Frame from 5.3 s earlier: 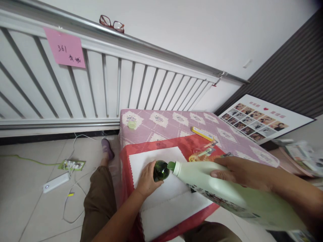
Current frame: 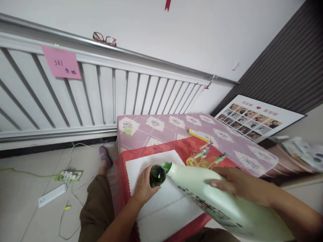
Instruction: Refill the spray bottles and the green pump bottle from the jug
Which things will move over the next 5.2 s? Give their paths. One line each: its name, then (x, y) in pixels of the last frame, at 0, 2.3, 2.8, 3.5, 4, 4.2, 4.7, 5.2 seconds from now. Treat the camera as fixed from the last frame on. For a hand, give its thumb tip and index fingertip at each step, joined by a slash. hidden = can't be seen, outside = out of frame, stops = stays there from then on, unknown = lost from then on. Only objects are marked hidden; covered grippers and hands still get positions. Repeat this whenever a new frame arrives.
dark green round bottle: (157, 175) (153, 180) (154, 179) (155, 178) (155, 177) (158, 182) (161, 192) (162, 192)
dark pump head with tube: (191, 194) (191, 194) (191, 194) (189, 187) (205, 205) (208, 213) (202, 219) (205, 204)
left hand: (157, 186)/(151, 165) (157, 185)/(146, 164) (157, 185)/(149, 166) (156, 185)/(149, 166) (157, 186)/(151, 166) (160, 192)/(153, 169) (162, 204)/(154, 178) (162, 205)/(155, 179)

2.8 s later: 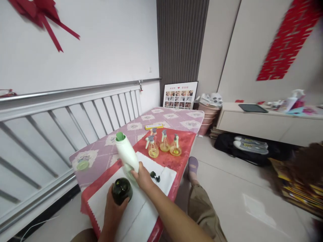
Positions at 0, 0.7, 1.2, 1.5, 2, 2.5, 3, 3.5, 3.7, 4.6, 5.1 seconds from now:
dark green round bottle: (122, 191) (122, 190) (121, 188) (123, 191) (130, 198) stops
dark pump head with tube: (154, 176) (152, 174) (159, 177) (155, 182) (151, 191) (146, 177) (123, 187) (127, 190) (126, 190) (128, 186) (126, 186)
left hand: (125, 195)/(112, 184) (125, 195)/(113, 183) (125, 195)/(113, 182) (128, 199)/(115, 183) (135, 209)/(119, 190) stops
right hand: (132, 171)/(135, 166) (149, 175)/(151, 171) (158, 178)/(160, 175) (154, 184)/(154, 177) (151, 196)/(146, 188) (152, 177)/(144, 179) (127, 186)/(121, 189) (127, 196)/(120, 182) (123, 195)/(119, 189) (123, 194)/(125, 186) (124, 194)/(123, 186)

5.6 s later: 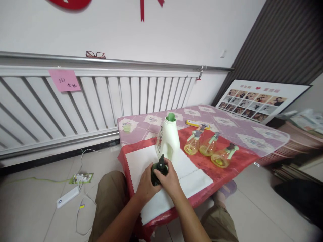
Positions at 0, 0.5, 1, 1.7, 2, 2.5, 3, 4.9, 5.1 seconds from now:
dark green round bottle: (158, 173) (159, 173) (159, 173) (158, 175) (157, 175) (157, 175) (165, 183) (209, 159) (209, 159)
dark pump head with tube: (161, 163) (162, 164) (162, 164) (162, 165) (161, 165) (158, 165) (164, 164) (213, 149) (213, 149)
left hand: (160, 183)/(152, 164) (160, 183)/(152, 164) (161, 184)/(152, 163) (160, 184)/(152, 164) (161, 183)/(152, 164) (160, 183)/(152, 163) (166, 192)/(158, 164) (153, 170)/(151, 168) (153, 171)/(152, 168)
right hand: (157, 169)/(161, 160) (157, 168)/(162, 164) (157, 168)/(161, 163) (159, 168)/(160, 163) (158, 169)/(160, 166) (155, 182)/(160, 163) (168, 197)/(169, 166) (205, 160)/(214, 152) (207, 161)/(216, 152)

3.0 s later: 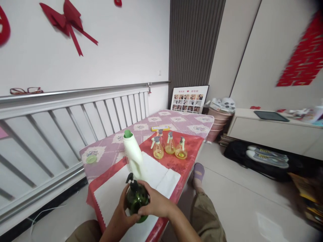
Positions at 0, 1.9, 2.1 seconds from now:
dark green round bottle: (137, 201) (171, 155) (171, 156)
dark pump head with tube: (132, 182) (171, 146) (171, 146)
left hand: (139, 211)/(129, 184) (127, 193)/(126, 190) (127, 194)/(126, 190)
right hand: (139, 216)/(137, 181) (168, 158)/(172, 148) (170, 159)/(174, 148)

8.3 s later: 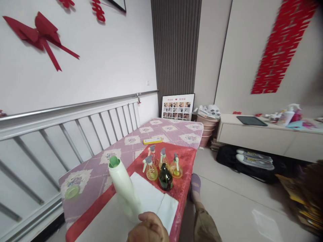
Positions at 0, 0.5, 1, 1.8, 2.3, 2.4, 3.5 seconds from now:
pale green detergent jug: (125, 190) (125, 190) (125, 190) (125, 190) (119, 192) (118, 197) (126, 201)

